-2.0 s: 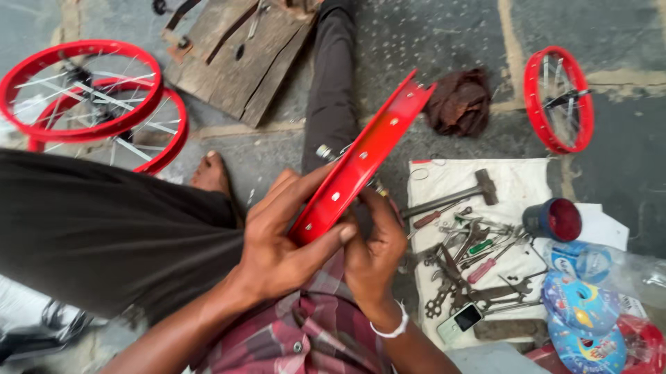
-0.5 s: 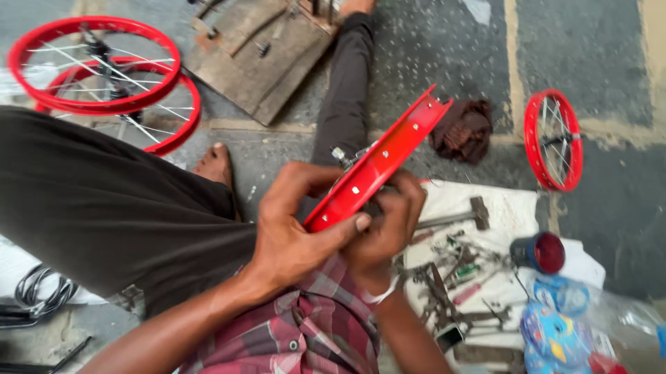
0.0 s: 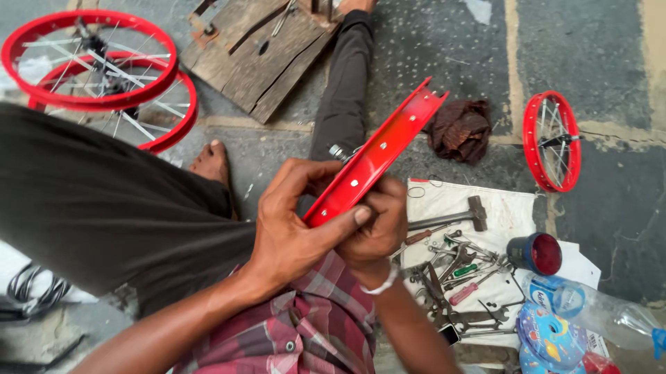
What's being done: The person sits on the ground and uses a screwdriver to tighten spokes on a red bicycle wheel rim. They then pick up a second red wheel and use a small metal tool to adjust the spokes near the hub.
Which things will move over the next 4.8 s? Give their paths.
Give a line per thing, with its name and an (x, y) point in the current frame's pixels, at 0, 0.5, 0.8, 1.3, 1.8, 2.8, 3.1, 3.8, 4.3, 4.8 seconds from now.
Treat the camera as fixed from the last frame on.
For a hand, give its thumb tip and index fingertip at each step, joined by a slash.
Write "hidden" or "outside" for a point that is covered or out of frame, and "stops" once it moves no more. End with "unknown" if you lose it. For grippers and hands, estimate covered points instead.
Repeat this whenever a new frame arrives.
red spoked bicycle wheel: (373, 158) (381, 158) (385, 165) (381, 166) (375, 159) (373, 175) (369, 178) (377, 174) stops
left hand: (357, 213)/(338, 173) (369, 214)/(350, 177) (373, 226)/(369, 185) (363, 214)/(343, 171) (356, 213)/(338, 173) (356, 204)/(346, 149) (346, 194)/(336, 144) (343, 214)/(332, 161) (345, 211)/(331, 176) (352, 223)/(348, 178)
right hand: (341, 196)/(366, 187) (364, 190)/(383, 161) (372, 215)/(388, 195) (355, 193)/(373, 168) (347, 192)/(369, 176) (341, 217)/(330, 186) (343, 199)/(347, 184) (343, 198)/(353, 164) (341, 200)/(351, 176) (350, 198)/(367, 180)

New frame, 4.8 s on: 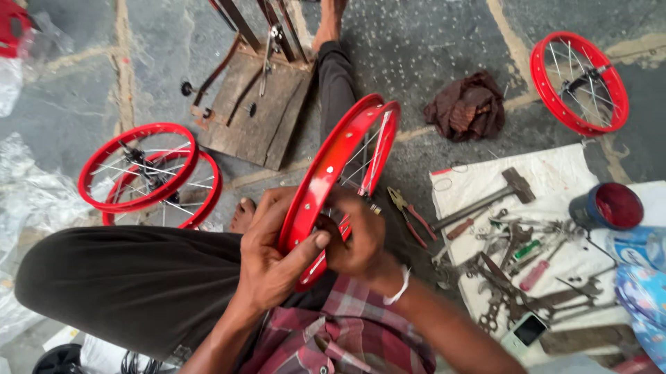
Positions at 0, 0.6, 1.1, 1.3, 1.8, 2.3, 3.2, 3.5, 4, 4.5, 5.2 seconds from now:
red spoked bicycle wheel: (341, 187) (333, 182) (336, 182) (336, 185) (330, 180) (334, 181) (334, 181) (334, 185) (339, 176) (331, 180) (326, 171)
left hand: (326, 237)/(314, 197) (316, 225)/(294, 190) (317, 225)/(284, 184) (324, 234)/(314, 195) (319, 228)/(306, 185) (327, 233)/(300, 190) (328, 239)/(309, 201) (327, 238)/(301, 197) (322, 239)/(308, 183) (330, 236)/(309, 196) (321, 228)/(315, 203)
right hand: (320, 214)/(329, 194) (308, 219)/(319, 189) (307, 206)/(329, 186) (318, 225)/(329, 199) (305, 232)/(317, 202) (322, 220)/(336, 194) (324, 221)/(317, 187) (319, 243)/(339, 198) (358, 220)/(372, 197) (342, 223)/(324, 193) (338, 212)/(334, 185)

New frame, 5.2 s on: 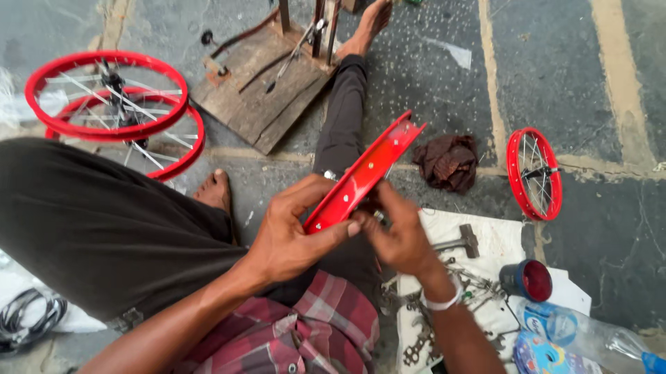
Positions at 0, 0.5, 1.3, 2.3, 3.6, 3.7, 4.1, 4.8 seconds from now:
red spoked bicycle wheel: (364, 175) (370, 172) (373, 172) (365, 164) (376, 188) (372, 190) (380, 196) (377, 188)
left hand: (351, 229)/(348, 202) (360, 224)/(354, 195) (363, 224)/(358, 193) (358, 218)/(345, 191) (368, 248)/(352, 185) (365, 247)/(345, 190) (362, 247)/(341, 197) (355, 247)/(349, 191)
right hand: (358, 215)/(360, 189) (356, 213)/(365, 189) (371, 210)/(382, 182) (355, 207)/(358, 171) (370, 221)/(362, 192) (365, 230)/(359, 186) (348, 214)/(362, 197) (365, 224)/(357, 187)

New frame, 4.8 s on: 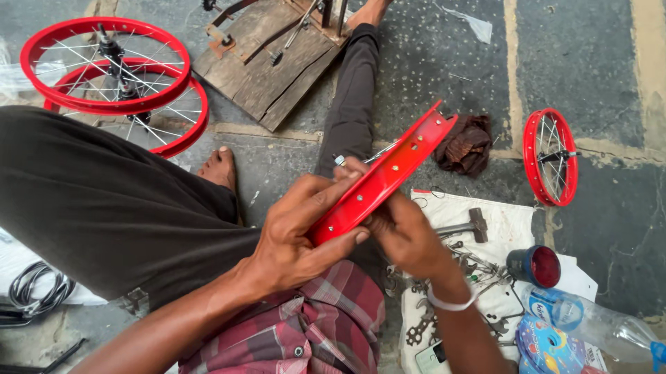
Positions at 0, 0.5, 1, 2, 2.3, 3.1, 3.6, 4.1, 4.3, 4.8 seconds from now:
red spoked bicycle wheel: (383, 175) (376, 163) (375, 167) (369, 170) (370, 166) (373, 171) (370, 162) (367, 157) (373, 163) (372, 168)
small round metal spoke wrench: hidden hidden hidden hidden (349, 213) (355, 211) (358, 205) (360, 199) (364, 200) (371, 201)
left hand: (359, 235)/(353, 178) (356, 233)/(352, 173) (363, 233)/(354, 173) (342, 232)/(343, 183) (344, 225)/(340, 184) (350, 226)/(336, 178) (348, 220)/(335, 184) (350, 218)/(346, 170) (351, 221)/(344, 160) (361, 226)/(356, 171)
right hand: (368, 212)/(361, 173) (370, 204)/(374, 182) (346, 204)/(366, 181) (370, 213)/(359, 191) (360, 199)/(355, 186) (360, 221)/(346, 173) (340, 190)/(358, 176) (358, 204)/(349, 174) (347, 206)/(367, 180) (374, 214)/(372, 200)

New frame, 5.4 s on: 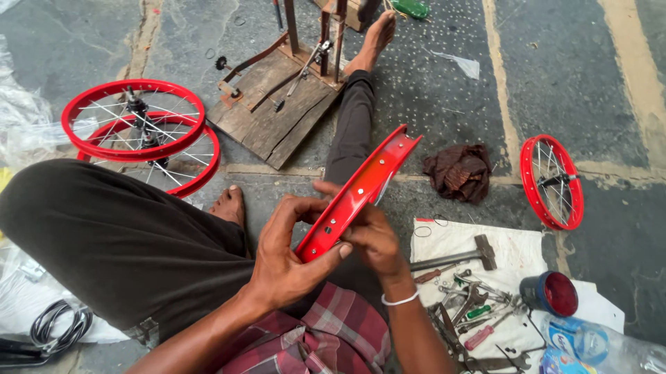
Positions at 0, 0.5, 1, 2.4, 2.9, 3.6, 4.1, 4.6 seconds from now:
red spoked bicycle wheel: (358, 195) (363, 188) (371, 182) (392, 212) (389, 215) (386, 216) (334, 192) hidden
small round metal spoke wrench: (361, 221) (357, 222) (427, 199) (458, 167) (457, 171) (451, 176) (414, 167) hidden
left hand: (345, 248)/(325, 206) (349, 237)/(327, 192) (372, 238)/(357, 182) (361, 177)/(364, 171) (359, 180)/(364, 175) (357, 181)/(364, 181) (334, 170)/(325, 154) unknown
right hand: (347, 232)/(325, 196) (334, 215)/(355, 191) (418, 208)/(422, 199) (481, 168)/(463, 169) (479, 172)/(459, 173) (472, 177)/(456, 177) (437, 168)/(421, 171) (437, 208)/(430, 211)

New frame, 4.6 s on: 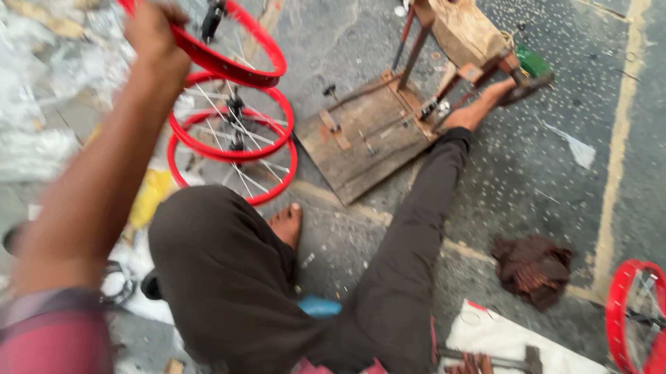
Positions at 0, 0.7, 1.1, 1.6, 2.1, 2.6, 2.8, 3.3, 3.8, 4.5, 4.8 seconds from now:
red spoked bicycle wheel: (640, 320) (640, 320) (640, 320) (626, 343) (478, 339) (465, 372) (465, 367) (478, 355) (426, 350) (415, 326) (414, 328)
small round metal spoke wrench: hidden hidden hidden hidden hidden (625, 362) (609, 341) (627, 322) (586, 293) (365, 351) (358, 349)
right hand: (475, 287)/(465, 287) (435, 217)/(437, 223) (566, 295)/(595, 300) outside outside outside (646, 346)/(614, 346) (653, 342)/(630, 343) (561, 305)/(563, 298) (355, 363)/(367, 348) (350, 361)/(359, 343)

